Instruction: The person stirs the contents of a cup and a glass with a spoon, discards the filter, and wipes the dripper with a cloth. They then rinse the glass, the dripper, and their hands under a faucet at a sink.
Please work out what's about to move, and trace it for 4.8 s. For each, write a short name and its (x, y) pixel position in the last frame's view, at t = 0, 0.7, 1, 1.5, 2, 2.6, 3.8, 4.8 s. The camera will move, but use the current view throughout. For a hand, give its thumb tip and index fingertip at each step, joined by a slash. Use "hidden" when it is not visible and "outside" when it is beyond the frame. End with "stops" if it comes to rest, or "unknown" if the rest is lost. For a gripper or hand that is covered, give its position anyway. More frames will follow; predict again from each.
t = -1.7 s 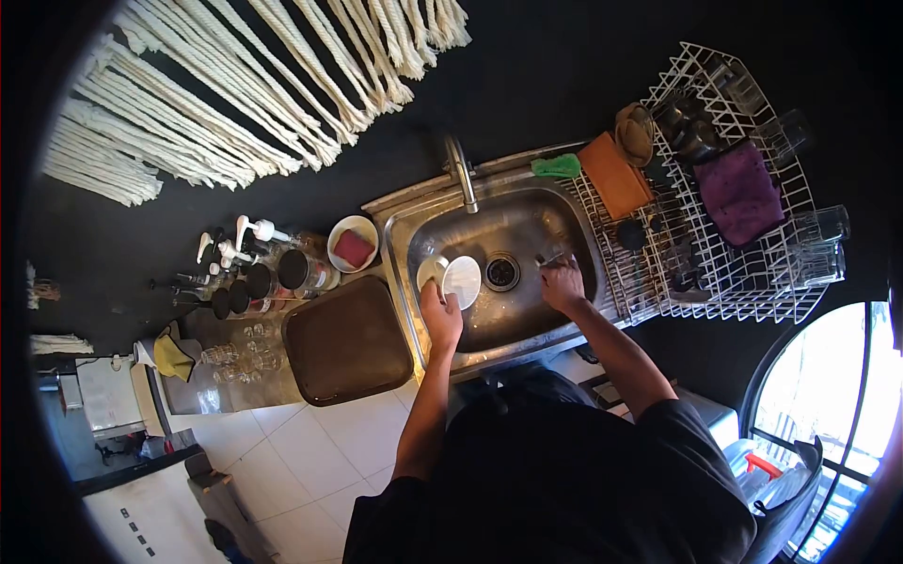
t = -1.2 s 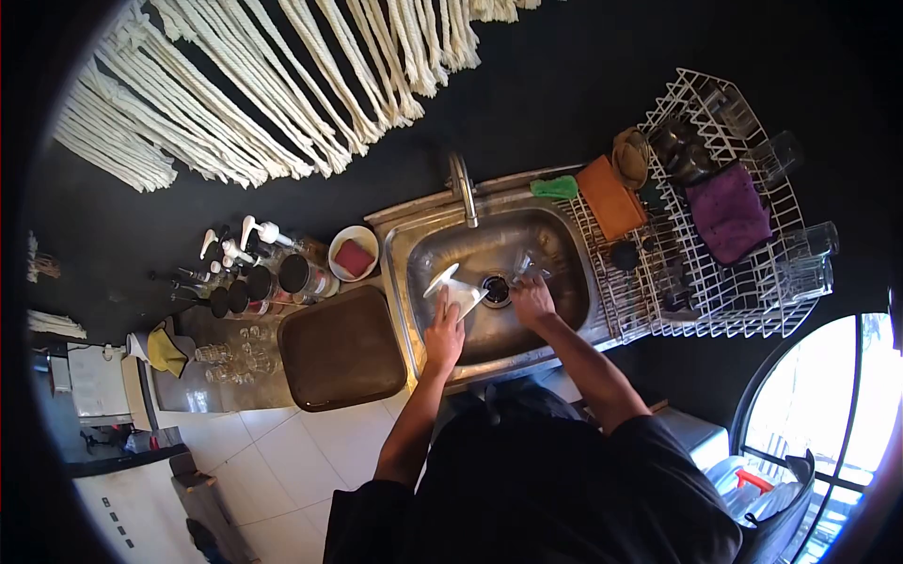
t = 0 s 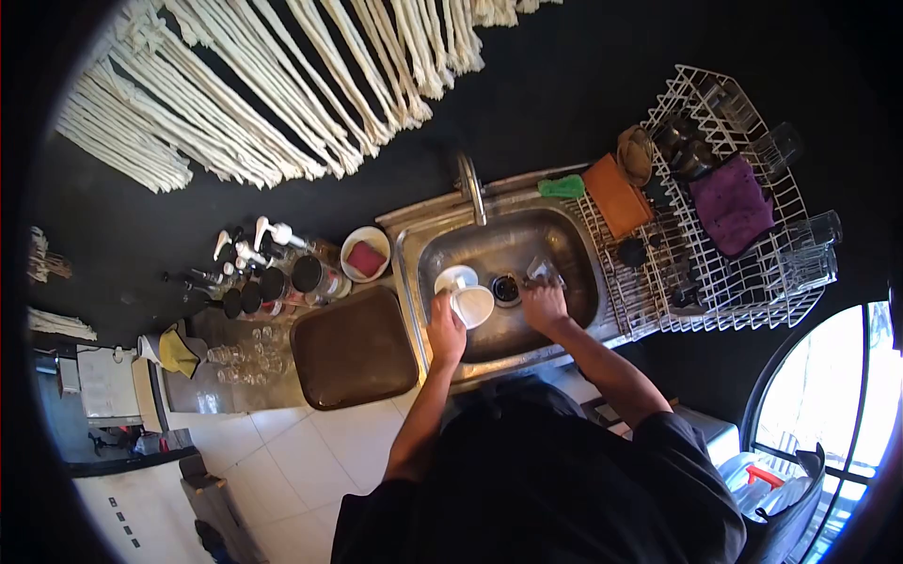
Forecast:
white ceramic coffee dripper: (466, 299) (464, 314) (451, 311) (462, 333) outside outside outside outside
small glass coffee server with handle: (540, 274) (540, 286) (531, 315) (535, 460) outside outside outside outside
left hand: (451, 308)/(445, 289) (456, 321)/(451, 311) (441, 323)/(443, 306) (445, 333)/(447, 299) (489, 559)/(508, 550) outside outside outside
right hand: (524, 299)/(526, 293) (555, 305)/(552, 316) (547, 338)/(544, 354) (526, 480)/(519, 470) outside outside outside outside

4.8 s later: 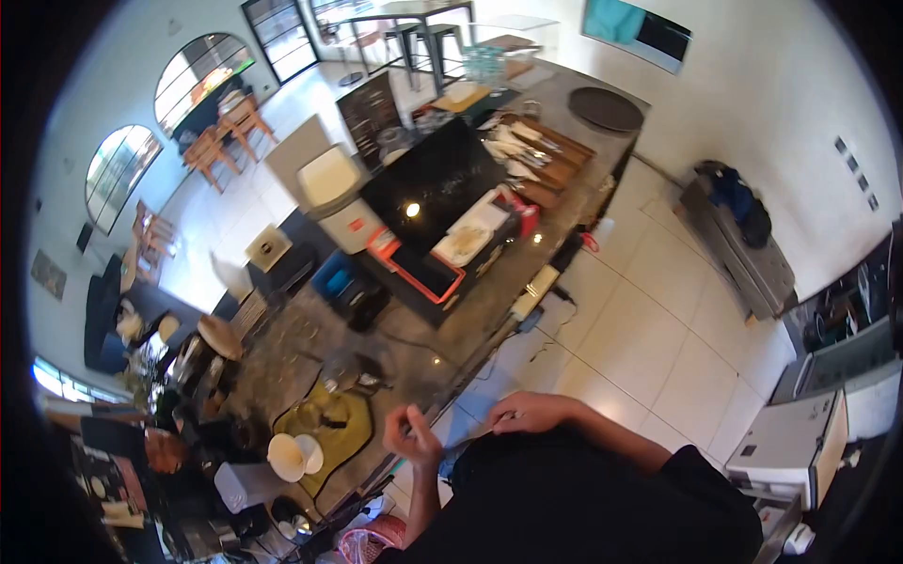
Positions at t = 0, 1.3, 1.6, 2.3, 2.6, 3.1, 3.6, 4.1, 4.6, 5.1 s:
white ceramic coffee dripper: (293, 455) (293, 455) (293, 455) (293, 455) (293, 455) (293, 455) (288, 451) (257, 461) (252, 468) (248, 478)
white paper tissue: hidden (457, 95) (494, 76) (571, 474) (492, 461) (326, 444) (291, 455) (244, 468) (254, 481) (256, 486)
left hand: (409, 407)/(413, 412) (581, 186)/(559, 182) (571, 203)/(548, 205) (571, 477)/(561, 484) (519, 497)/(495, 498) (363, 492)/(342, 502) (316, 452)/(295, 450) (276, 463)/(251, 454) (274, 468)/(239, 450) (276, 484)/(240, 456)
right hand: (497, 427)/(493, 426) (465, 93)/(464, 81) (517, 78)/(505, 73) (586, 462)/(563, 471) (495, 461)/(484, 463) (337, 440)/(327, 439) (298, 457)/(295, 445) (270, 527)/(254, 479) (261, 512)/(254, 478) (284, 517)/(260, 490)

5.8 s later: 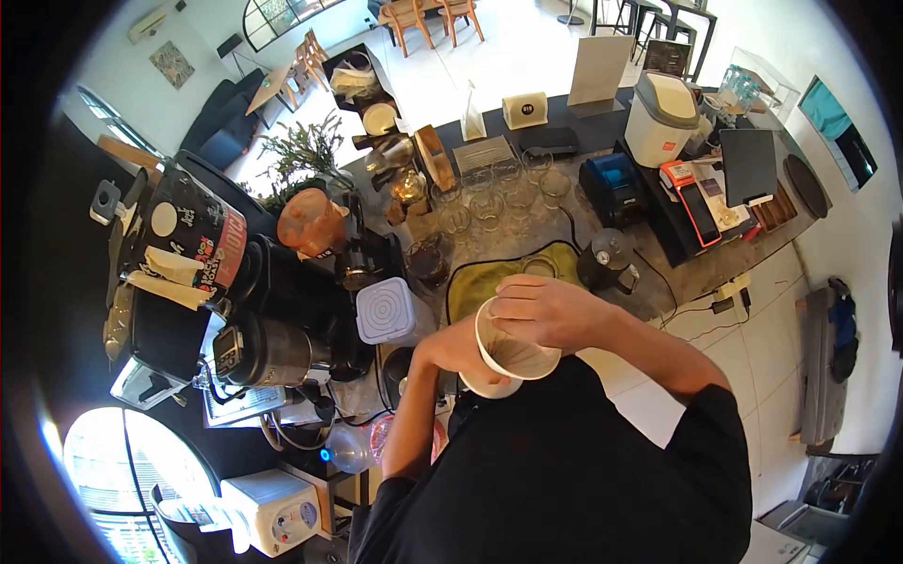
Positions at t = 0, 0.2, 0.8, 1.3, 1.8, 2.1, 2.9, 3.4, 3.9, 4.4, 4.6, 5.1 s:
white ceramic coffee dripper: (512, 343) (488, 343) (496, 333) (506, 335) (516, 322) (523, 330) (503, 326) (476, 349) (434, 314) (453, 293) (445, 294) (441, 290)
white paper tissue: (495, 318) (495, 318) hidden hidden (520, 318) (521, 316) (460, 351) (497, 317) (534, 281) (482, 297) (478, 300) (463, 296)
left hand: (503, 382)/(523, 314) (486, 391)/(505, 324) (491, 370)/(494, 301) (516, 348)/(503, 288) (518, 333)/(498, 288) (517, 328)/(506, 293) (520, 367)/(507, 333) (484, 364)/(466, 322) (458, 316)/(444, 290) (428, 290)/(466, 261) (424, 294)/(459, 268) (411, 293)/(447, 257)
right hand: (519, 337)/(507, 327) (529, 342)/(517, 337) (516, 334)/(496, 322) (523, 357)/(508, 353) (532, 313)/(524, 301) (518, 325)/(515, 314) (482, 351)/(475, 340) (494, 356)/(483, 352) (543, 285)/(535, 274) (486, 323)/(475, 308) (484, 325)/(473, 309) (480, 323)/(468, 314)

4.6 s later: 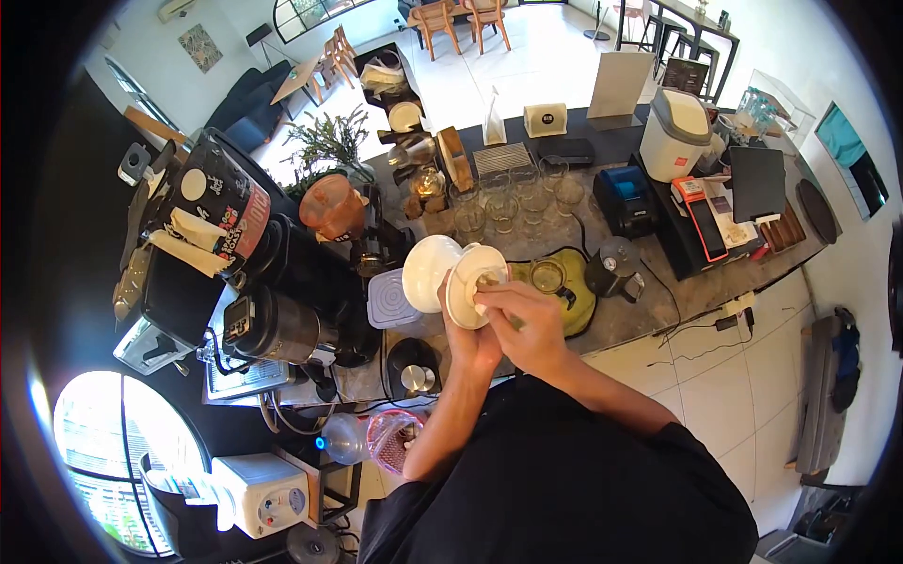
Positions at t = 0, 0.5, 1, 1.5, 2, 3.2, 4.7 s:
white ceramic coffee dripper: (456, 281) (452, 276) (454, 273) (454, 267) (451, 259) (494, 287) (488, 307)
white paper tissue: (487, 288) (472, 281) (471, 277) (469, 262) (493, 278) hidden (553, 263)
left hand: (435, 281)/(471, 259) (423, 278)/(460, 247) (431, 270)/(468, 250) (450, 269)/(473, 254) (438, 258)/(464, 244) (513, 289)/(510, 273) (513, 327)/(486, 288)
right hand: (490, 312)/(481, 296) (487, 308)/(476, 298) (493, 289)/(488, 275) (490, 267)/(482, 256) (499, 286)/(496, 275) (500, 272)/(493, 263) (558, 262)/(558, 260)

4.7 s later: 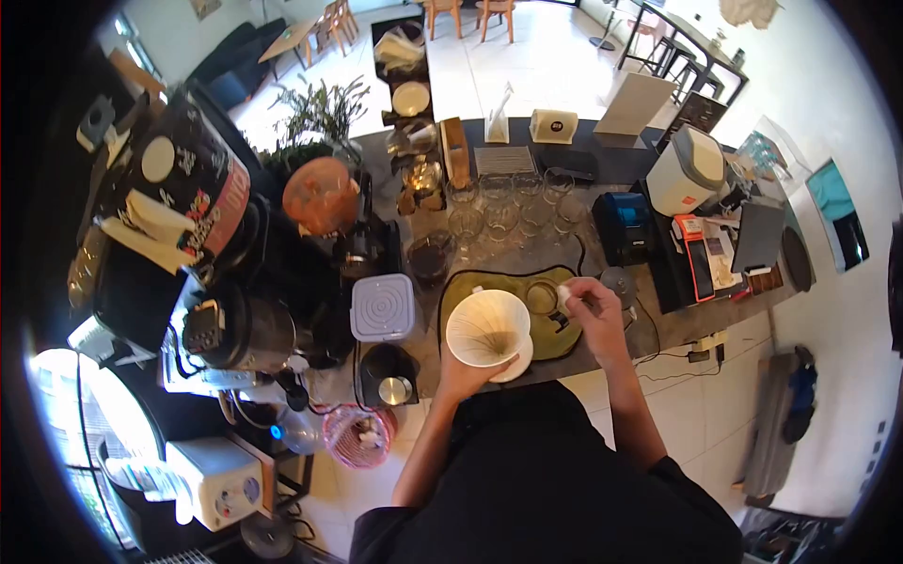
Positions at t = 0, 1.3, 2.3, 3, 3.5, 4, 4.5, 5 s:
white ceramic coffee dripper: (490, 333) (478, 311) (478, 311) (478, 311) (478, 311) (478, 311) (478, 311) hidden
white paper tissue: (563, 295) (354, 488) hidden hidden hidden hidden hidden hidden
drinking glass of dark coffee: (429, 254) (429, 254) (429, 254) (426, 258) (455, 276) (407, 542) outside outside
left hand: (514, 357)/(487, 310) (448, 465)/(431, 460) (488, 379)/(462, 361) (503, 397)/(479, 389) (500, 401)/(464, 382) (439, 531)/(379, 520) outside outside
right hand: (569, 295)/(568, 292) (362, 486)/(349, 487) (466, 276)/(459, 243) (443, 276)/(423, 232) (471, 298)/(451, 238) (426, 553)/(394, 521) outside outside

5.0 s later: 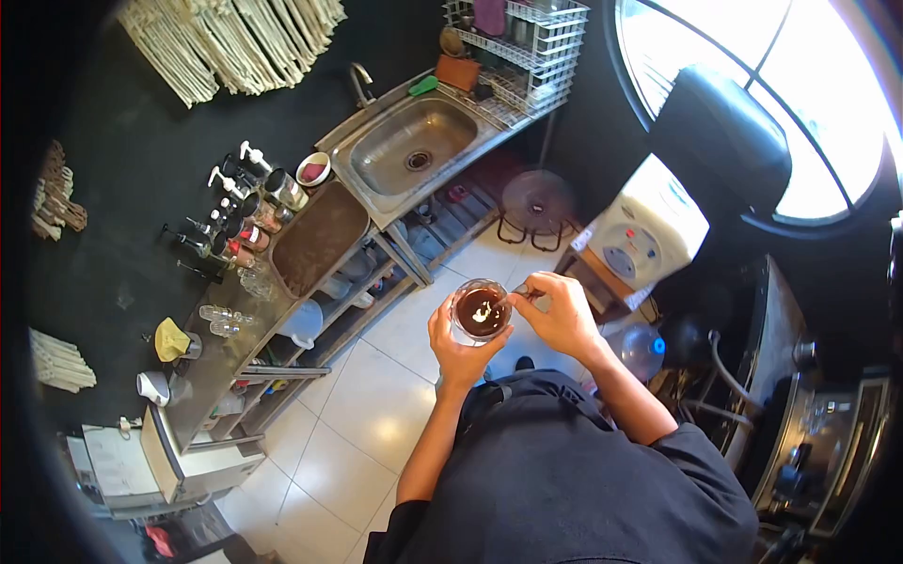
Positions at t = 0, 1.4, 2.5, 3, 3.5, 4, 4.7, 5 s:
drinking glass of dark coffee: (480, 312) (387, 148) (396, 143) (396, 143) (397, 142) (397, 141) stops
small metal spoon: (508, 299) (416, 120) (420, 141) (421, 131) (414, 132) (417, 133) (427, 138) (425, 138)
left hand: (506, 327)/(463, 294) (402, 154)/(379, 148) (405, 154)/(386, 145) (405, 155)/(387, 143) (407, 153)/(387, 143) (408, 151)/(388, 141) stops
right hand: (510, 303)/(523, 296) (427, 115)/(426, 119) (428, 138)/(426, 140) (427, 131)/(426, 132) (420, 132)/(419, 131) (422, 133)/(421, 132) (430, 139)/(429, 139) (429, 139)/(428, 139)

